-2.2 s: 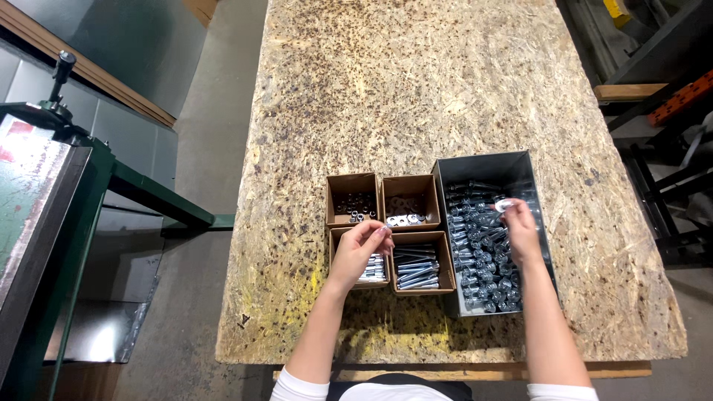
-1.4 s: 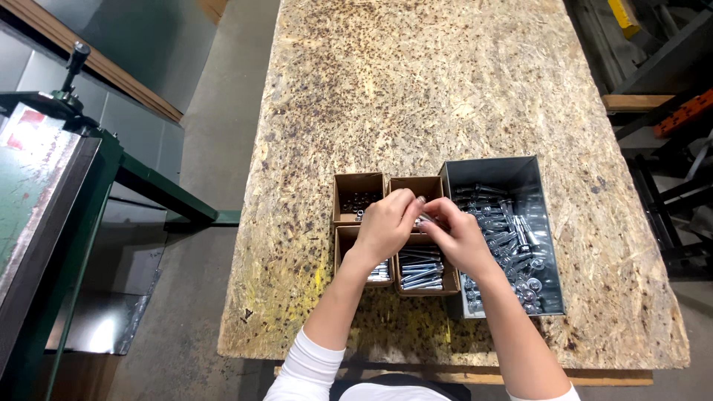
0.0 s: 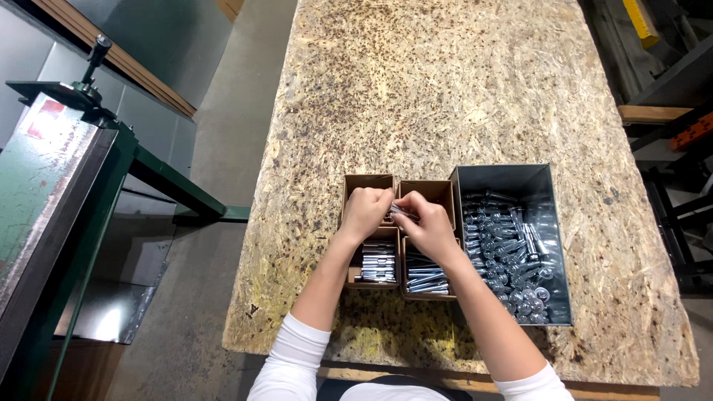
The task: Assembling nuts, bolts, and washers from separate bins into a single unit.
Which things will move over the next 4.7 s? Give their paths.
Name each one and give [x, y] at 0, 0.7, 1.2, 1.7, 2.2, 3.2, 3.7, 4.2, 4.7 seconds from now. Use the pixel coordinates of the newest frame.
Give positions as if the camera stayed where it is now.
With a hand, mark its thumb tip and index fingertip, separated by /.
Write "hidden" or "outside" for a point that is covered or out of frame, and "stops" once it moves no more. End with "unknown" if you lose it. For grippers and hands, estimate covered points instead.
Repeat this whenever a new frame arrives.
steel bolt: [401, 212] [400, 208] [396, 203] [399, 203] [402, 201] [429, 204] [479, 207] [433, 228] [408, 236]
steel washer: hidden hidden hidden hidden [395, 197] [423, 201] hidden hidden hidden
metal sleeve: [402, 212] [401, 209] [397, 203] [400, 205] [404, 202] [453, 207] [481, 209] [428, 226] hidden
left hand: [393, 193]/[384, 212] [395, 184]/[384, 200] [387, 189]/[387, 192] [392, 182]/[387, 200] [384, 187]/[383, 198] [423, 206]/[427, 190] [426, 212]/[428, 210] [422, 224]/[427, 207] [404, 248]/[402, 241]
right hand: [394, 217]/[396, 205] [392, 212]/[392, 199] [389, 206]/[390, 196] [391, 209]/[391, 197] [395, 208]/[397, 196] [425, 210]/[425, 200] [477, 215]/[479, 203] [439, 236]/[437, 224] [412, 247]/[404, 226]

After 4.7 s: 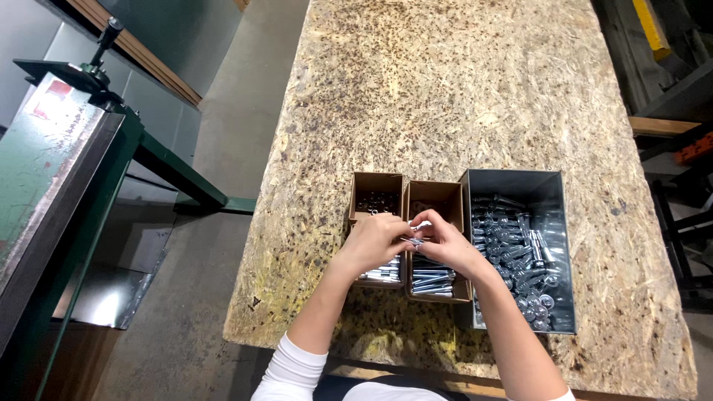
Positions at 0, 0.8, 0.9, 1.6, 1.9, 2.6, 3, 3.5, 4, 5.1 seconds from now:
steel bolt: [417, 236] [454, 242] [447, 249] hidden hidden hidden hidden hidden hidden hidden
steel bolt: hidden hidden hidden hidden hidden hidden hidden [525, 229] [489, 241] [430, 236]
steel washer: hidden hidden hidden hidden hidden hidden hidden [523, 225] [490, 238] hidden
steel hex nut: hidden hidden hidden hidden hidden hidden hidden [522, 224] [488, 238] hidden
left hand: [413, 247]/[410, 241] [374, 255]/[375, 253] [380, 248]/[378, 248] [380, 235]/[380, 235] [381, 236]/[382, 236] [381, 238]/[382, 238] [382, 237]/[384, 237] [389, 225]/[397, 223] [405, 229]/[410, 216] [428, 232]/[426, 239]
right hand: [421, 247]/[413, 226] [459, 251]/[451, 235] [453, 261]/[444, 247] [437, 280]/[434, 286] [437, 276]/[436, 280] [500, 241]/[491, 226] [505, 247]/[504, 230] [514, 236]/[519, 221] [488, 248]/[490, 234] [430, 245]/[427, 238]

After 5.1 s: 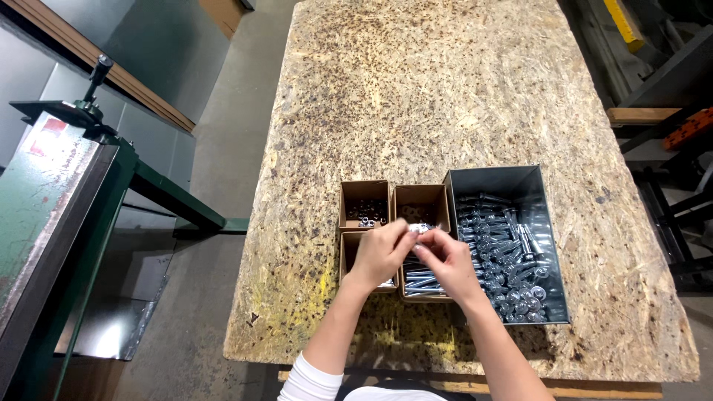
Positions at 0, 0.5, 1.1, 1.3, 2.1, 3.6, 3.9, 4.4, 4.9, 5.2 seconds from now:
steel bolt: [416, 237] [422, 244] [435, 234] [441, 233] [441, 229] [447, 223] [439, 227] [425, 229] [432, 235] [445, 230]
steel washer: hidden hidden hidden hidden hidden [445, 219] [437, 223] [422, 225] [429, 231] [432, 218]
left hand: [413, 233]/[412, 240] [426, 232]/[410, 240] [436, 230]/[430, 228] [439, 232]/[436, 232] [439, 229]/[436, 222] [372, 218]/[370, 211] [370, 212]/[369, 210] [422, 232]/[429, 217] [431, 242]/[434, 227] [431, 217]/[435, 211]
right hand: [416, 246]/[413, 240] [423, 247]/[421, 244] [436, 242]/[434, 239] [438, 242]/[436, 239] [438, 239]/[436, 236] [449, 224]/[447, 221] [442, 229]/[441, 225] [427, 229]/[421, 224] [435, 238]/[427, 236] [448, 234]/[440, 230]

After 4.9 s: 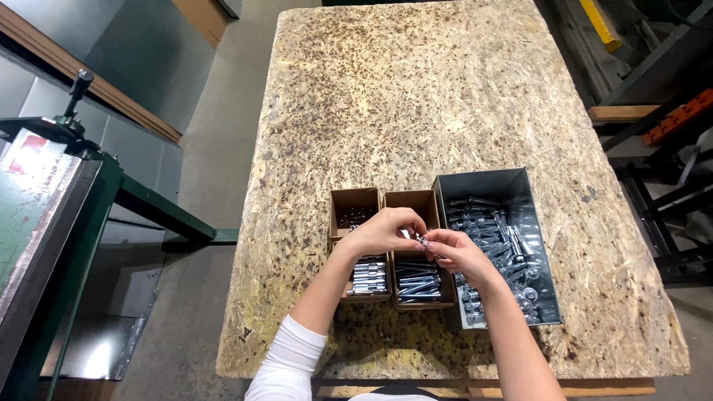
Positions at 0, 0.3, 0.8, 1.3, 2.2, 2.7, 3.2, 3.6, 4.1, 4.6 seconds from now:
steel bolt: [423, 241] [436, 235] [457, 232] [425, 245] [420, 253] [415, 257] hidden hidden hidden hidden
metal sleeve: hidden [440, 237] [460, 237] [420, 243] hidden hidden hidden hidden hidden hidden
left hand: [422, 249]/[425, 233] [422, 223]/[426, 217] [412, 225]/[413, 223] [410, 247]/[416, 232] [360, 259]/[360, 255] [374, 263]/[367, 256] [380, 269]/[376, 262] [383, 263]/[387, 259] [391, 251]/[399, 252] [396, 252]/[404, 253]
right hand: [427, 244]/[419, 243] [439, 239]/[431, 235] [458, 231]/[450, 225] [420, 234]/[415, 230] [423, 257]/[417, 251] [431, 269]/[422, 265] [425, 278]/[422, 276] [477, 272]/[460, 257] [479, 263]/[480, 245] [486, 241]/[494, 233]

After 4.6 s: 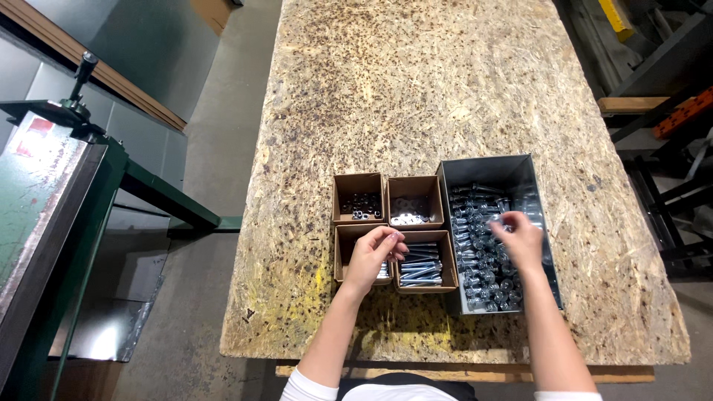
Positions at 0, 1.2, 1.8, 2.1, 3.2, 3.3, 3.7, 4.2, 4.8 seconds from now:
steel bolt: [498, 224] [412, 218] [404, 219] [398, 217] [358, 198] [357, 193] [339, 189] [316, 198] [362, 202]
steel hex nut: hidden [425, 210] [420, 210] [414, 205] [365, 187] [364, 181] [359, 169] hidden hidden
steel washer: hidden [423, 212] [419, 212] [411, 209] [363, 191] [363, 185] [341, 181] [317, 192] [371, 193]
metal sleeve: hidden [411, 218] [404, 219] [398, 217] [357, 199] [356, 194] [338, 191] [315, 200] [362, 202]
left hand: [396, 234]/[404, 236] [412, 224]/[408, 229] [407, 226]/[398, 227] [399, 225]/[393, 227] [358, 210]/[357, 215] [357, 204]/[357, 209] [336, 197]/[341, 200] [309, 206]/[316, 209] [361, 206]/[361, 210]
right hand: [487, 228]/[496, 220] [433, 201]/[426, 200] [423, 209]/[422, 201] [415, 201]/[412, 201] [367, 190]/[365, 186] [365, 185]/[364, 179] [358, 170]/[356, 166] [362, 201]/[362, 202] [374, 179]/[367, 180]

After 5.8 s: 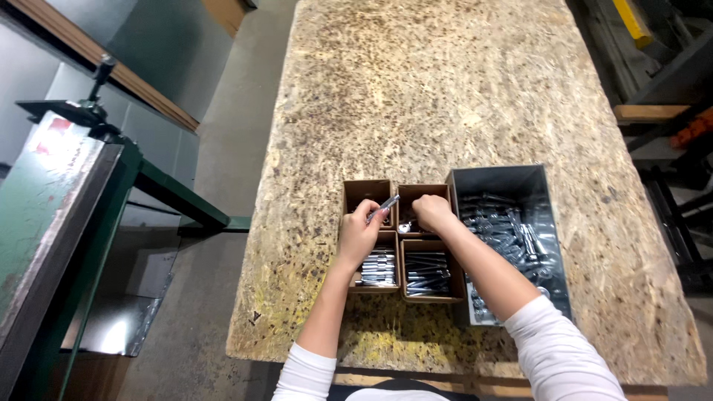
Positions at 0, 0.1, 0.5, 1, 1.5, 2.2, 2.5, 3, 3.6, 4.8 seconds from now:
steel bolt: [385, 205] [379, 210] [377, 208] [401, 206] [343, 201] [348, 209] [355, 210] [403, 225] hidden hidden
metal sleeve: [384, 206] [378, 211] [377, 208] [412, 195] hidden hidden hidden hidden hidden hidden
left hand: [384, 213]/[381, 216] [379, 215]/[376, 218] [377, 216]/[375, 218] [393, 223]/[396, 215] [344, 215]/[346, 210] [360, 218]/[357, 208] [366, 220]/[360, 210] [412, 231]/[407, 224] [367, 217]/[375, 223] [424, 246]/[431, 253]
right hand: [419, 218]/[416, 215] [419, 216]/[417, 214] [392, 204]/[391, 201] [413, 192]/[406, 188] [366, 256]/[366, 252] [375, 256]/[373, 256] [374, 256]/[373, 256] [408, 238]/[402, 219] [433, 262]/[428, 261] [519, 272]/[511, 262]

